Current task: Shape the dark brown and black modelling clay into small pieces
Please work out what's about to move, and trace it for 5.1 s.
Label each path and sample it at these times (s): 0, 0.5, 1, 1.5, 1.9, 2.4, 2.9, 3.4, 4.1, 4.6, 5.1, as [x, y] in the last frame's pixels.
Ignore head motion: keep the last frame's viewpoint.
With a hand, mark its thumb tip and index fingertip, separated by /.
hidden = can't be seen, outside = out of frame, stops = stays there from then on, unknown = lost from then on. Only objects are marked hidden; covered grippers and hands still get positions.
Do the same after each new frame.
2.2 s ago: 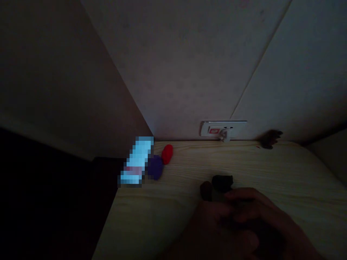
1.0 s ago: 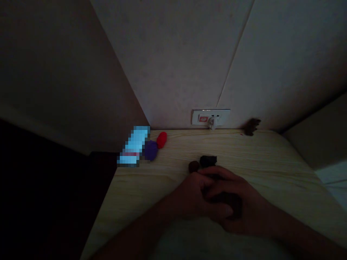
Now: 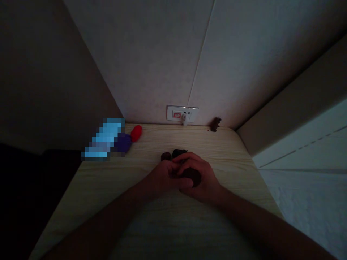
left hand: [192, 184]/[192, 181] [192, 179]/[191, 175] [194, 186]/[190, 183] [190, 187]/[188, 185] [191, 181]/[191, 181] [191, 181]/[189, 180] [192, 186]/[191, 183] [192, 184]/[190, 180] [191, 179]/[189, 180] [193, 186]/[188, 185] [192, 189]/[191, 185]
right hand: [176, 188]/[179, 178] [179, 185]/[180, 171] [176, 191]/[180, 182] [176, 198]/[177, 184] [178, 189]/[180, 183] [178, 187]/[179, 178] [175, 197]/[175, 184] [178, 191]/[182, 178] [176, 190]/[174, 177] [178, 192]/[180, 182] [178, 197]/[177, 187]

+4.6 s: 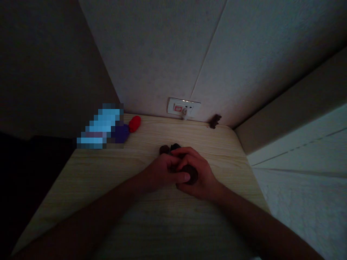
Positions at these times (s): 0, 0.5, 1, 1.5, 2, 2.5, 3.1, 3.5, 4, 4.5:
left hand: [191, 179]/[185, 178] [189, 182]/[188, 178] [188, 184]/[186, 181] [190, 179]/[188, 178] [191, 182]/[188, 178] [189, 184]/[185, 180] [190, 179]/[186, 179] [189, 178]/[187, 178] [182, 156]/[183, 164] [182, 157]/[182, 164]
right hand: [175, 184]/[179, 174] [175, 189]/[175, 179] [174, 196]/[169, 175] [175, 183]/[178, 176] [174, 185]/[177, 176] [172, 194]/[171, 175] [174, 182]/[177, 177] [174, 184]/[175, 175] [179, 173]/[181, 172] [180, 173]/[181, 172]

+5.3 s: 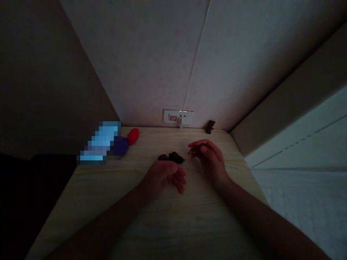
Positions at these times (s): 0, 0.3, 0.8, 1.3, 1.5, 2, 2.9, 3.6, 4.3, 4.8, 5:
large dark brown clay lump: [198, 152] [200, 151] [182, 163] [201, 140] [190, 149] [188, 150] [181, 160] [182, 162] stops
left hand: [179, 169]/[184, 178] [177, 175]/[177, 186] [179, 169]/[177, 162] [152, 152]/[153, 151] [167, 158]/[169, 147] [175, 161]/[175, 150] [179, 167]/[180, 153] [181, 170]/[182, 155] [181, 168]/[182, 156] [174, 157]/[183, 156] [174, 158]/[184, 156]
right hand: [200, 147]/[197, 146] [203, 144]/[194, 144] [183, 166]/[182, 154] [202, 139]/[199, 137] [189, 149]/[190, 142] [189, 151]/[192, 146] [182, 167]/[185, 156] [181, 167]/[179, 159] [179, 168]/[179, 160] stops

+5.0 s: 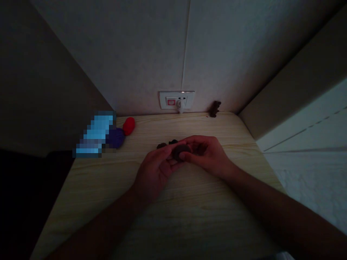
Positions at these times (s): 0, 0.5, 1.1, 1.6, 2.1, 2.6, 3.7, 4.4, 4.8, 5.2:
left hand: [172, 146]/[184, 143] [175, 147]/[186, 145] [178, 148]/[186, 146] stops
right hand: [179, 158]/[178, 147] [177, 159]/[183, 152] [177, 160]/[184, 154] [176, 159]/[184, 153] [177, 160]/[183, 154] [177, 158]/[183, 155] [178, 154]/[185, 157] [178, 165]/[180, 156] [180, 167]/[178, 155] [179, 162]/[176, 155]

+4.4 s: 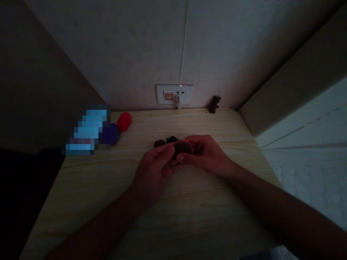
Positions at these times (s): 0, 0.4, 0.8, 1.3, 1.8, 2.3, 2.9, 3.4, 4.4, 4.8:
right hand: [177, 163]/[178, 153] [178, 165]/[176, 152] [178, 160]/[174, 152] [179, 156]/[177, 154] [177, 157]/[177, 153] [176, 155]/[175, 152] [176, 157]/[178, 154] [177, 158]/[177, 154] [177, 161]/[180, 155] [179, 162]/[178, 154]

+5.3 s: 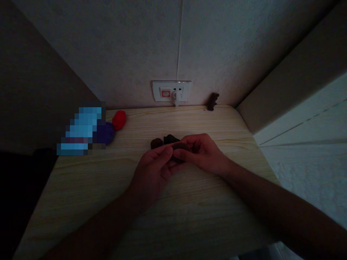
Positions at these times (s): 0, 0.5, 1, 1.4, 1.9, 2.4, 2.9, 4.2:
left hand: [176, 146]/[184, 143] [176, 145]/[185, 143] [175, 145]/[184, 143] [173, 144]/[181, 139] [173, 145]/[179, 139] [174, 147]/[178, 138] [175, 147]/[178, 142] [172, 146]/[178, 137]
right hand: [173, 160]/[179, 156] [173, 156]/[174, 154] [174, 153]/[172, 153] [173, 147]/[170, 144] [174, 148]/[172, 143] [174, 153]/[175, 146] [174, 149]/[174, 152] [175, 145]/[173, 142]

